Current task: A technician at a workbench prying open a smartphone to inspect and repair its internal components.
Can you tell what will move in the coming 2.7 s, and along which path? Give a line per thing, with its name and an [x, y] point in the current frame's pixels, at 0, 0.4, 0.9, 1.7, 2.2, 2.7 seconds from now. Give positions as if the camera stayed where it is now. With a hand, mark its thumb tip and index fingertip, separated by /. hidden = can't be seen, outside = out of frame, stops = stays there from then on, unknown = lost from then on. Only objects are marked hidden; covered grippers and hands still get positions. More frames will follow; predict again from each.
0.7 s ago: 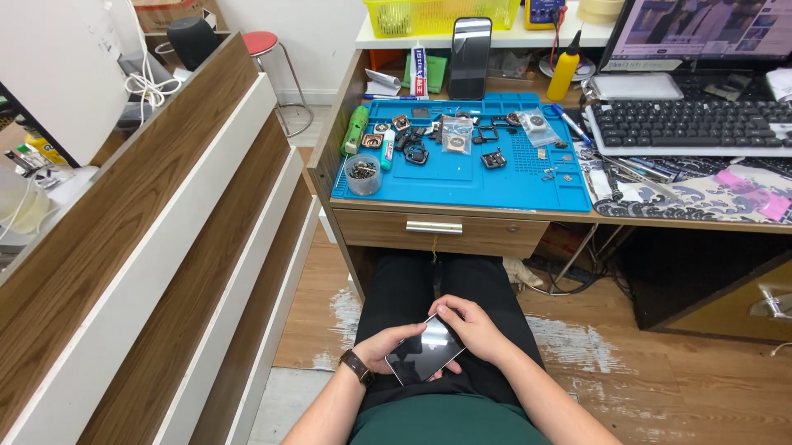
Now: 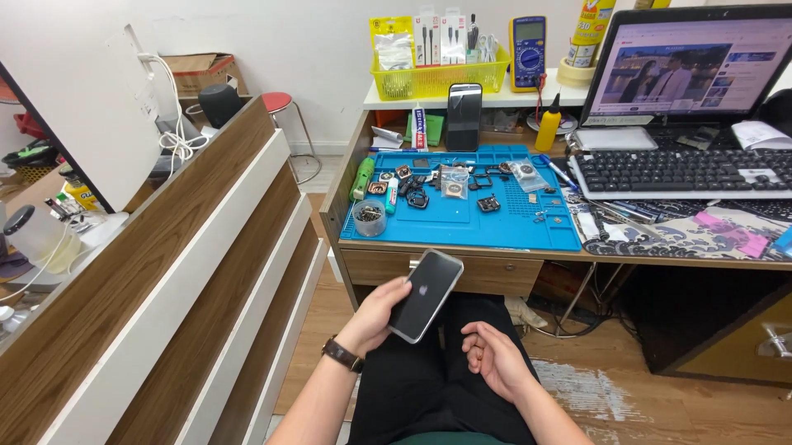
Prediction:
silver-edged smartphone: [424, 294] [427, 237] [434, 232] stops
left hand: [411, 285]/[421, 291] [429, 244]/[427, 243] [445, 240]/[451, 246] [430, 268]/[454, 269] unknown

